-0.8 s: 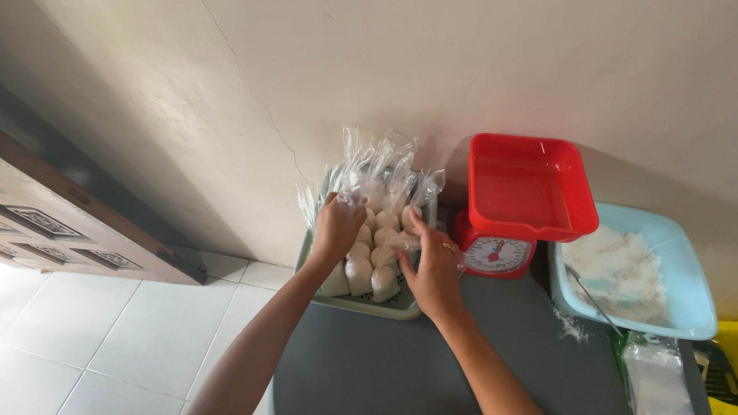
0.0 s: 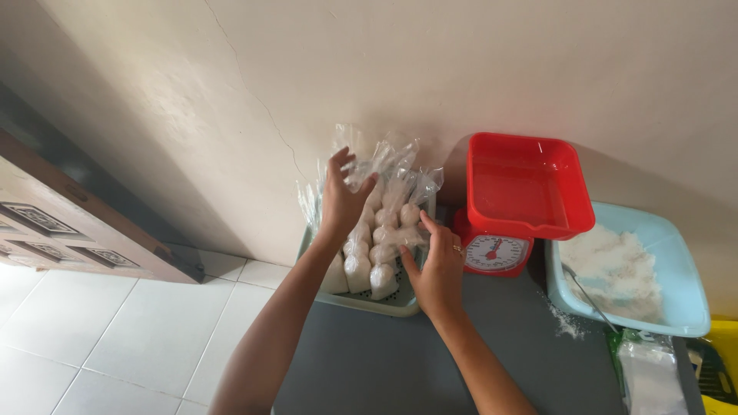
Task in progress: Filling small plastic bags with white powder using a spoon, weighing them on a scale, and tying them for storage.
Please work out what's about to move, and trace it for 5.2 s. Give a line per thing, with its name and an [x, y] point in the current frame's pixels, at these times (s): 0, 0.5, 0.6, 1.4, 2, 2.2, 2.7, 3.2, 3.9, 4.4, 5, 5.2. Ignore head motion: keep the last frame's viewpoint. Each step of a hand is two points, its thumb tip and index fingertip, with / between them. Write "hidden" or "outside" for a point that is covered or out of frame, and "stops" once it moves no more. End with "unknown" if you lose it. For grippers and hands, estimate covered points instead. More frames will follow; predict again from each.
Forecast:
left hand: [376, 177]/[345, 151] [396, 259]/[388, 232] [394, 256]/[389, 241] [376, 228]/[362, 219] [388, 222]/[371, 216] [392, 219]/[379, 214] [403, 192]/[394, 187] [425, 206]/[404, 177] [338, 215]/[278, 181] [369, 204]/[356, 185] [338, 144]/[350, 135] [345, 166]/[370, 146]
right hand: [403, 250]/[422, 213] [418, 244]/[428, 215] [419, 245]/[429, 215] [420, 245]/[431, 216] [420, 248]/[432, 216] [421, 249]/[433, 216] [423, 250]/[436, 218] [426, 240]/[423, 225] [392, 248]/[445, 183] [373, 218]/[392, 191] [382, 191]/[398, 160] [392, 223]/[404, 184]

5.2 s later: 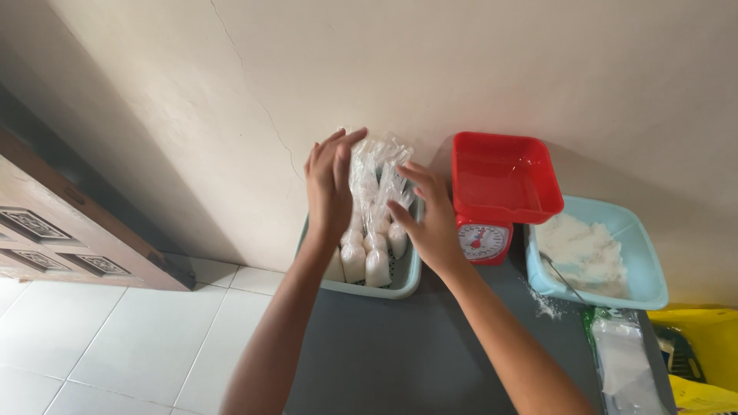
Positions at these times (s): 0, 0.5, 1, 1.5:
left hand: [348, 149]/[368, 134] outside/[599, 366] [516, 339]/[545, 336] outside/[567, 402]
right hand: [387, 203]/[398, 169] [632, 348]/[560, 318] [566, 372]/[574, 335] [556, 368]/[549, 359]

